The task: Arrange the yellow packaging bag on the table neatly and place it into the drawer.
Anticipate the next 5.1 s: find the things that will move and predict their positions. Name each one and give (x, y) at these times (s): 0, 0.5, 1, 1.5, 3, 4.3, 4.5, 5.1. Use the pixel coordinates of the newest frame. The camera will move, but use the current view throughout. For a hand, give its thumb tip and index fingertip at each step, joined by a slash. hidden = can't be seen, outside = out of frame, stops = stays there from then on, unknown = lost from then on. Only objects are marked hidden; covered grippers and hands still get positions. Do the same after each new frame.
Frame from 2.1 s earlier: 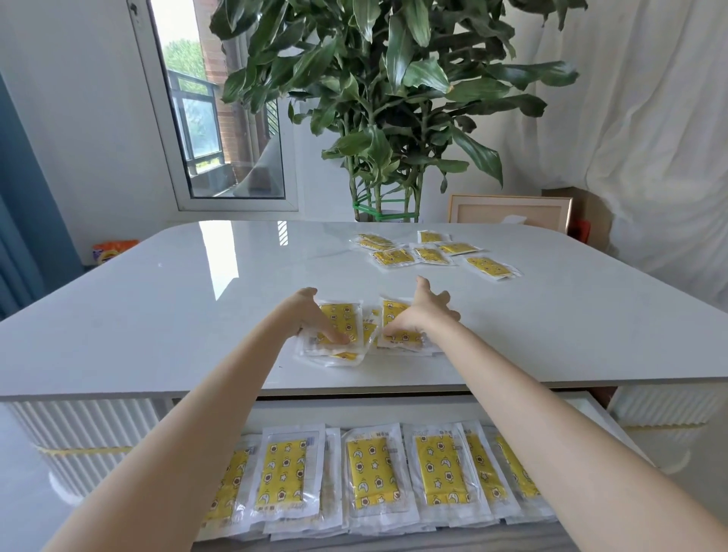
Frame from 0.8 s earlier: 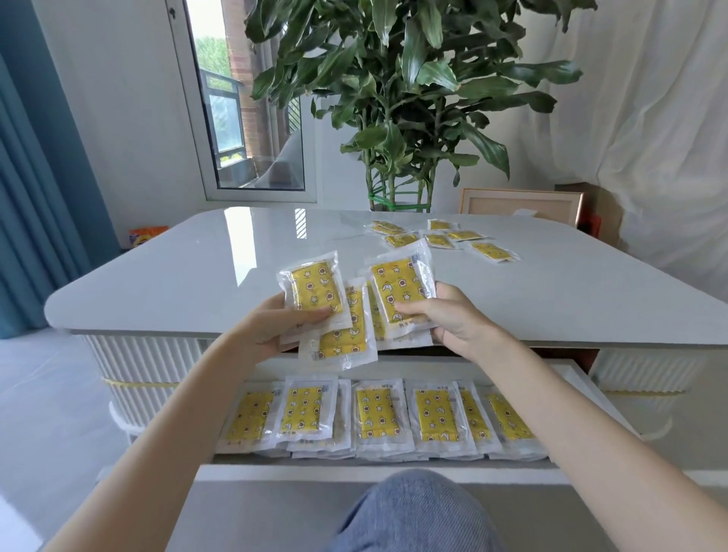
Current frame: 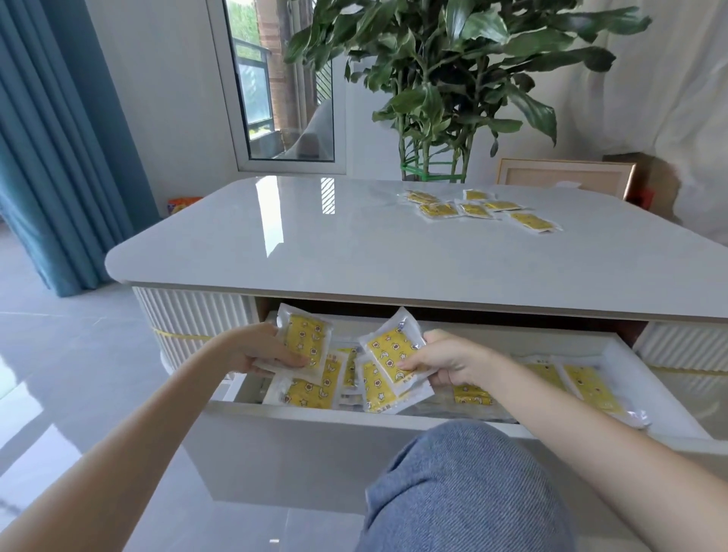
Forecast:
yellow packet in clear wrapper: (304, 340) (307, 332) (324, 339) (388, 353) (545, 383) (536, 380) stops
yellow packet in clear wrapper: (315, 387) (305, 382) (299, 382) (299, 382) (299, 382) (299, 382) (302, 382) (308, 380)
yellow packet in clear wrapper: (394, 352) (390, 341) (404, 345) (449, 356) (587, 377) (595, 382) stops
yellow packet in clear wrapper: (384, 388) (375, 371) (393, 379) stops
left hand: (307, 369)/(299, 357) (298, 359)/(281, 329) (306, 337)/(297, 331) (374, 354)/(373, 353) (538, 386)/(533, 368) (493, 341)/(499, 335) (428, 342)/(433, 334) (271, 419)/(325, 347)
right hand: (397, 371)/(391, 360) (387, 360)/(392, 347) (412, 357)/(417, 348) (468, 357)/(468, 360) (608, 379)/(606, 376) (572, 373)/(543, 350) (506, 371)/(485, 358) (379, 395)/(358, 358)

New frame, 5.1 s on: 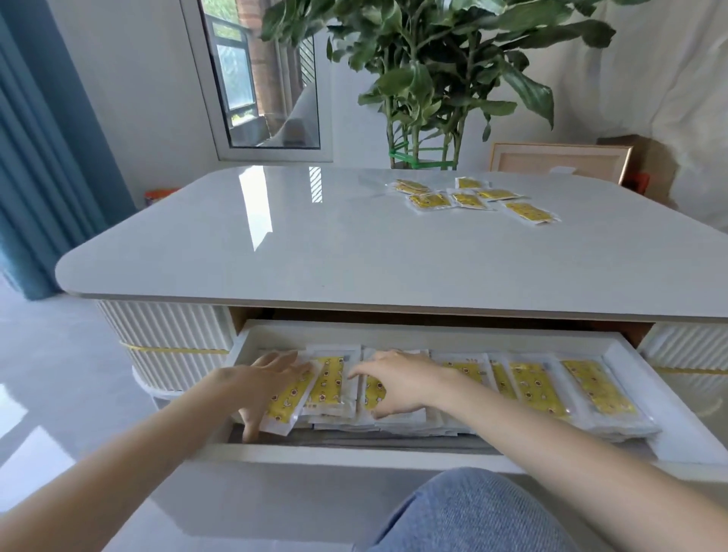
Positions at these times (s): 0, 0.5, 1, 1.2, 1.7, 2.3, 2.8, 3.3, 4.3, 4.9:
yellow packet in clear wrapper: (290, 395) (294, 382) (295, 378) stops
yellow packet in clear wrapper: (429, 200) (429, 200) (429, 200) (429, 200) (429, 200) (429, 200) (430, 200) (418, 210) (376, 246) (377, 246)
yellow packet in clear wrapper: (468, 200) (468, 200) (468, 200) (468, 200) (468, 200) (468, 200) (466, 199) (463, 210) (433, 267) (428, 269)
yellow packet in clear wrapper: (529, 212) (529, 212) (529, 212) (529, 212) (529, 212) (529, 212) (531, 212) (521, 211) (483, 246) (486, 244)
left hand: (248, 441)/(308, 357) (276, 429)/(296, 351) (297, 405)/(301, 344) (331, 366)/(335, 334) (388, 243)/(391, 222) (432, 213)/(428, 192) (436, 208)/(439, 200) (426, 222)/(429, 213) (368, 256)/(371, 257) (378, 246)/(365, 228)
right hand: (368, 412)/(345, 369) (362, 416)/(335, 376) (371, 381)/(354, 362) (382, 358)/(368, 350) (468, 253)/(459, 242) (470, 218)/(474, 201) (457, 209)/(469, 200) (460, 225)/(466, 213) (453, 252)/(456, 266) (408, 274)/(446, 261)

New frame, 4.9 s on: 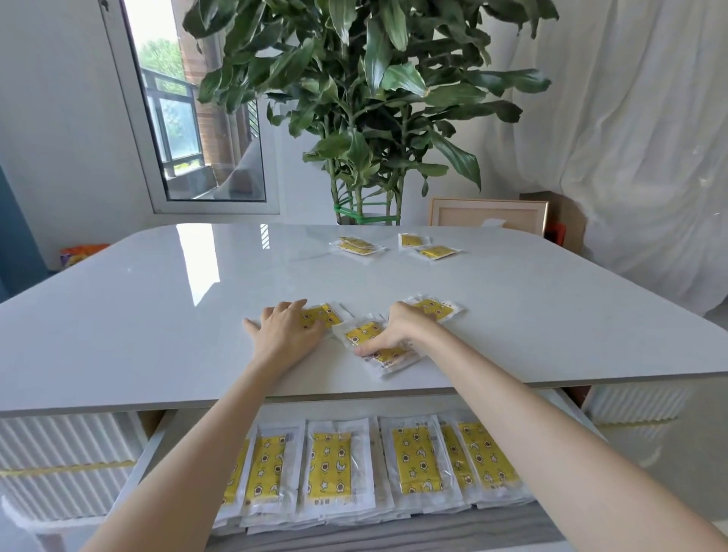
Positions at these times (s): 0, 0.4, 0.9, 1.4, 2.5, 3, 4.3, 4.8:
yellow packet in clear wrapper: (318, 316) (314, 320) (322, 318) (323, 315) (367, 434) (400, 461) (476, 447) (477, 449)
yellow packet in clear wrapper: (373, 339) (386, 345) (418, 318) (408, 325) (485, 493) (502, 483) (547, 470) hidden
yellow packet in clear wrapper: (430, 310) (431, 309) (428, 296) (405, 309) (457, 431) (484, 432) (527, 432) (520, 435)
left hand: (319, 318)/(305, 298) (322, 323)/(299, 299) (331, 316)/(308, 293) (332, 314)/(309, 294) (369, 430)/(361, 407) (396, 471)/(387, 460) (480, 495)/(482, 430) (489, 503)/(492, 426)
right hand: (351, 350)/(392, 330) (366, 355)/(400, 320) (418, 294)/(452, 292) (395, 310)/(436, 279) (451, 447)/(453, 433) (481, 448)/(494, 435) (555, 434)/(556, 434) (533, 461)/(507, 416)

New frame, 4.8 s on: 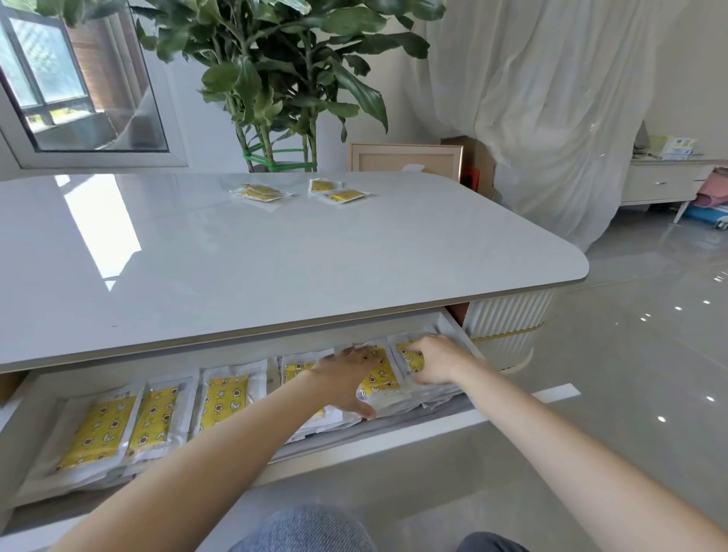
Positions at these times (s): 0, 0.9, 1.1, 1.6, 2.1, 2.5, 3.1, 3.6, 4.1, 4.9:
yellow packet in clear wrapper: (260, 192) (260, 192) (260, 192) (260, 192) (265, 189) (265, 202) (246, 236) (247, 249) stops
yellow packet in clear wrapper: (257, 198) (257, 198) (257, 198) (257, 198) (254, 196) (244, 211) (218, 246) (241, 272) (243, 273) (214, 256)
yellow packet in clear wrapper: (322, 186) (322, 186) (322, 186) (322, 186) (320, 184) (312, 195) (301, 235) (297, 250) (297, 250) (281, 258)
yellow packet in clear wrapper: (346, 196) (346, 196) (346, 196) (346, 196) (356, 194) (353, 205) (358, 240) (347, 255) (339, 225) (310, 247)
left hand: (376, 414)/(384, 350) (308, 258)/(316, 240) (279, 247)/(279, 224) (284, 210)/(278, 186) (282, 195)/(285, 191) (284, 211)/(286, 203) (269, 254)/(273, 250) (235, 234)/(224, 227) (248, 248)/(209, 216) (248, 255)/(190, 212)
right hand: (418, 375)/(401, 341) (385, 269)/(377, 257) (359, 252)/(357, 237) (317, 209)/(319, 186) (307, 194)/(313, 189) (306, 209)/(304, 202) (302, 252)/(296, 246) (331, 248)/(373, 240) (336, 225)/(343, 220) (283, 262)/(311, 251)

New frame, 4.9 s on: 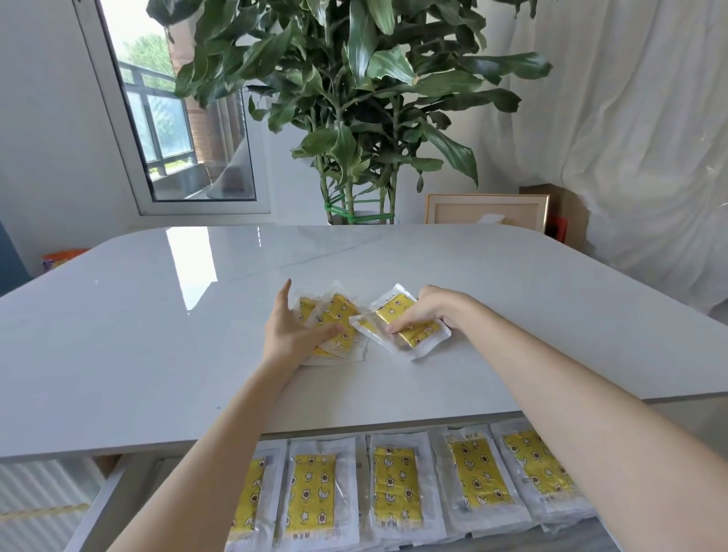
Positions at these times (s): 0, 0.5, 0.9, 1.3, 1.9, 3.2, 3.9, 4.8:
yellow packet in clear wrapper: (338, 320) (339, 343) (328, 417) outside outside (220, 529) (284, 512) (377, 495)
yellow packet in clear wrapper: (309, 324) (309, 345) (285, 404) outside outside (154, 549) (200, 533) (180, 550)
yellow packet in clear wrapper: (375, 329) (371, 351) (368, 406) (340, 525) outside (281, 545) stops
yellow packet in clear wrapper: (407, 320) (415, 342) (434, 403) (404, 540) outside (371, 519) outside outside
left hand: (345, 327)/(290, 278) (345, 344)/(294, 301) (324, 395)/(284, 357) (242, 528)/(244, 512) outside (196, 508)/(178, 504) (205, 510)/(209, 512) outside/(254, 485)
right hand: (380, 336)/(406, 321) (391, 349)/(403, 339) (398, 392)/(403, 387) (366, 497)/(373, 499) (361, 550)/(366, 542) (380, 481)/(396, 459) (311, 493)/(314, 495) (380, 471)/(396, 461)

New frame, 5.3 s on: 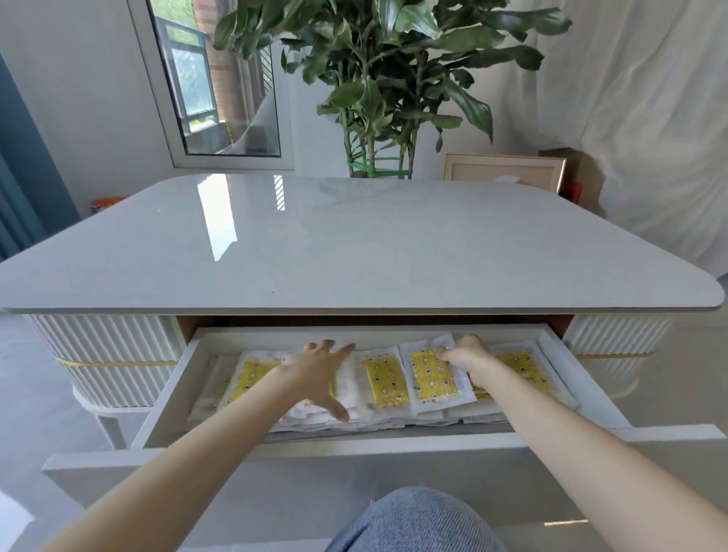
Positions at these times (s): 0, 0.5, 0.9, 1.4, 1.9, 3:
white table drawer: (375, 415) (375, 415) (375, 415) (375, 415) (377, 406) (377, 357)
yellow packet in clear wrapper: (433, 373) (434, 380) (437, 384) (438, 396) (438, 396) hidden
left hand: (344, 419)/(354, 338) (374, 419)/(388, 353) (364, 395)/(381, 348) (332, 369)/(335, 344) (344, 369)/(345, 319) (334, 322)/(333, 291)
right hand: (435, 357)/(450, 352) (429, 421)/(411, 361) (438, 411)/(416, 360) (430, 369)/(421, 365) (412, 393)/(410, 347) (403, 320)/(411, 298)

